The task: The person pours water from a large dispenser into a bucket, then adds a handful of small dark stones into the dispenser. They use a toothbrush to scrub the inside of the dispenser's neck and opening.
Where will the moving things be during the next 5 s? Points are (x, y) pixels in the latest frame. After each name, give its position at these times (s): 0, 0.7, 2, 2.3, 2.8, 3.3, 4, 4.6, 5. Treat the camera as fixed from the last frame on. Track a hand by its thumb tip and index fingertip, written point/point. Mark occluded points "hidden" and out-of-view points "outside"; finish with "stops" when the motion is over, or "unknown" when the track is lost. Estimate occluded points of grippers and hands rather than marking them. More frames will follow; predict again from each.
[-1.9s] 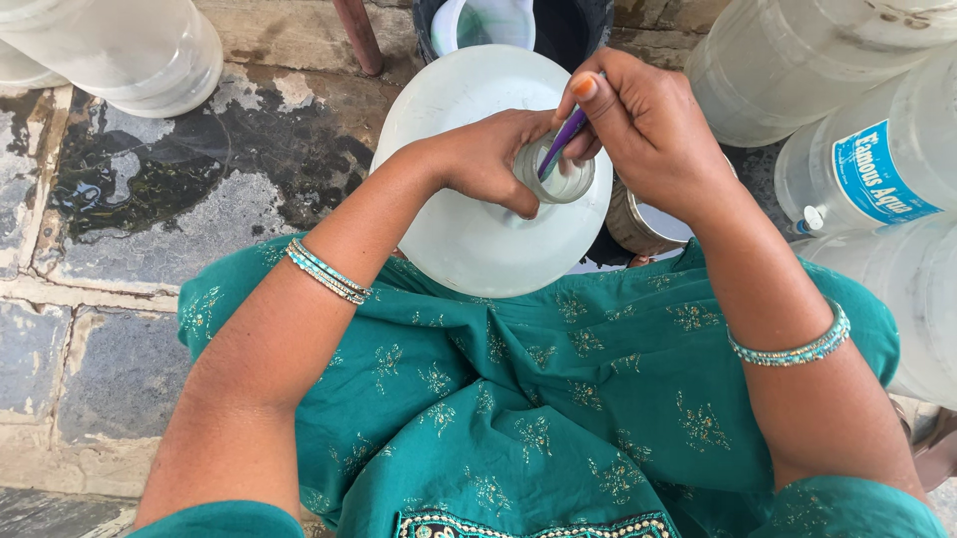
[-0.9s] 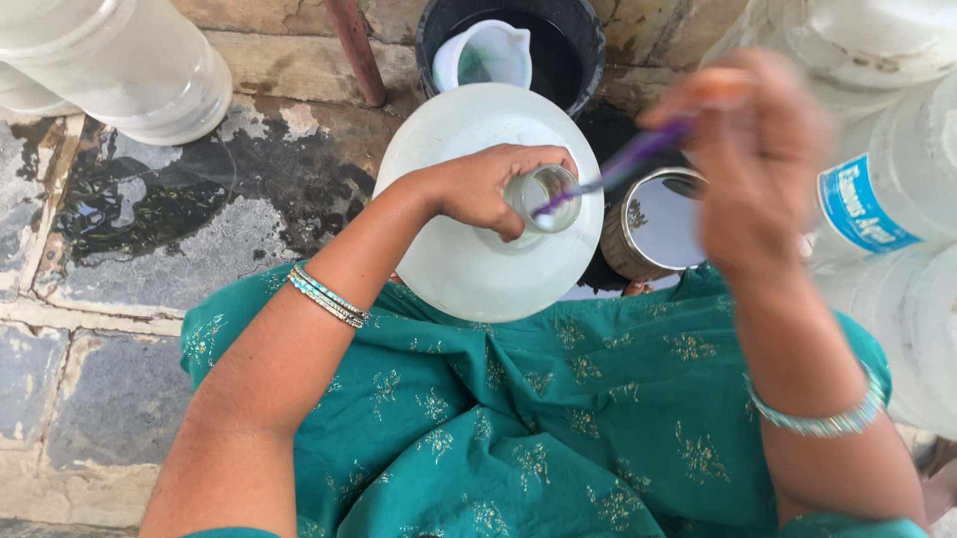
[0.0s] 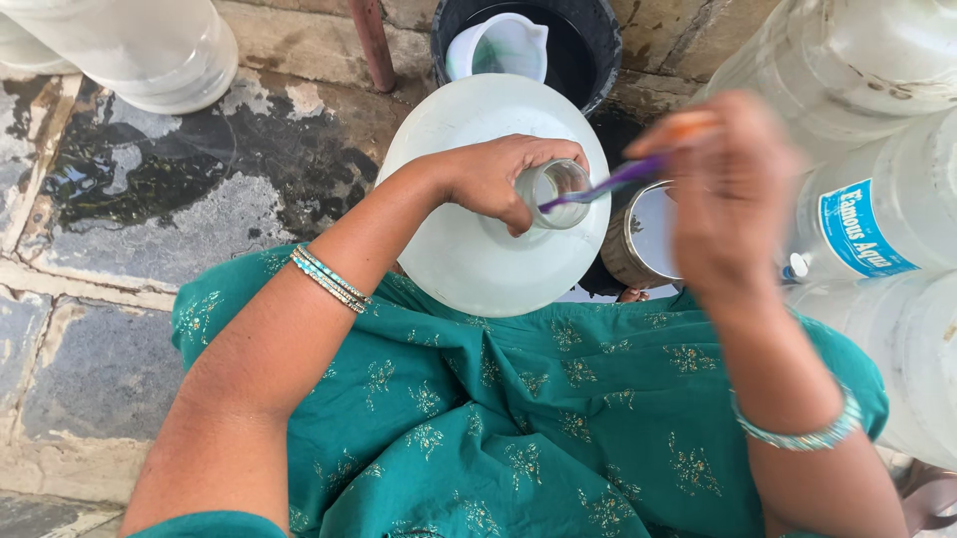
purple and teal toothbrush: (621, 176) (612, 178) (599, 189) (583, 184) (570, 206) (631, 208) (614, 216) (576, 203) (605, 175)
left hand: (514, 233)/(579, 192) (513, 235)/(581, 190) (510, 237)/(574, 194) (513, 237)/(578, 189) (512, 238)/(567, 190) (503, 240)/(567, 200) (507, 242)/(570, 201) (505, 240)/(560, 199) (529, 229)/(577, 164)
right hand: (695, 135)/(685, 108) (665, 123)/(644, 138) (635, 150)/(625, 173) (595, 136)/(600, 167) (572, 158)/(575, 176) (694, 164)/(662, 191) (645, 183)/(633, 198) (576, 169)/(586, 162) (636, 138)/(619, 155)

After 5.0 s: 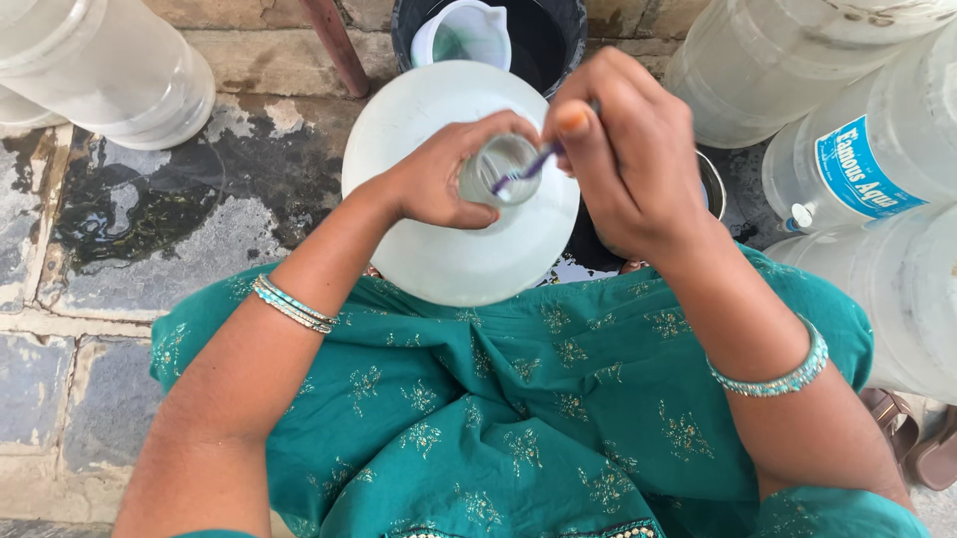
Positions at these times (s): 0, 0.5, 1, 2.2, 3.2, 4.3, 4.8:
purple and teal toothbrush: (541, 155) (508, 138) (519, 136) (607, 149) (530, 157) (522, 154) (567, 164)
large translucent water dispenser jug: (461, 184) (455, 174) (459, 184) (470, 191) (465, 186) (434, 189) (446, 185)
left hand: (495, 218)/(534, 143) (501, 201)/(493, 117) (491, 212)/(499, 111) (503, 222)/(516, 123) (522, 213)/(511, 114) (522, 223)/(520, 147) (524, 213)/(520, 138)
right hand: (561, 112)/(557, 132) (507, 121)/(514, 118) (515, 123)/(529, 117) (703, 91)/(654, 123) (529, 119)/(534, 142) (553, 102)/(545, 131) (691, 108)/(637, 136)

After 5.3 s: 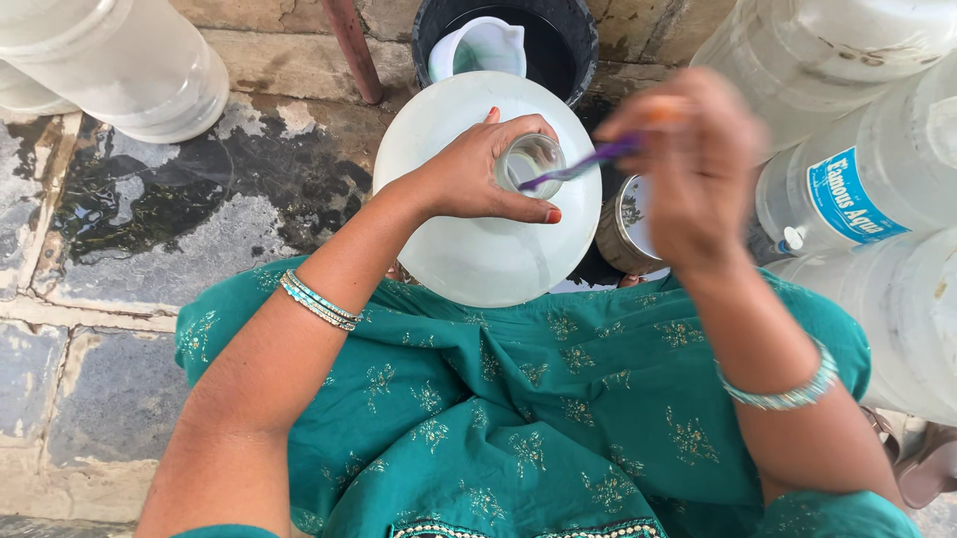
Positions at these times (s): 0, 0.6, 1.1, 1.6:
purple and teal toothbrush: (598, 155) (576, 165) (567, 175) (574, 182)
left hand: (552, 222)/(553, 154) (530, 240)/(565, 120) (521, 244)/(567, 126) (531, 225)/(541, 161)
right hand: (670, 100)/(629, 135) (603, 122)/(584, 147) (583, 137)/(571, 164) (602, 142)/(585, 171)

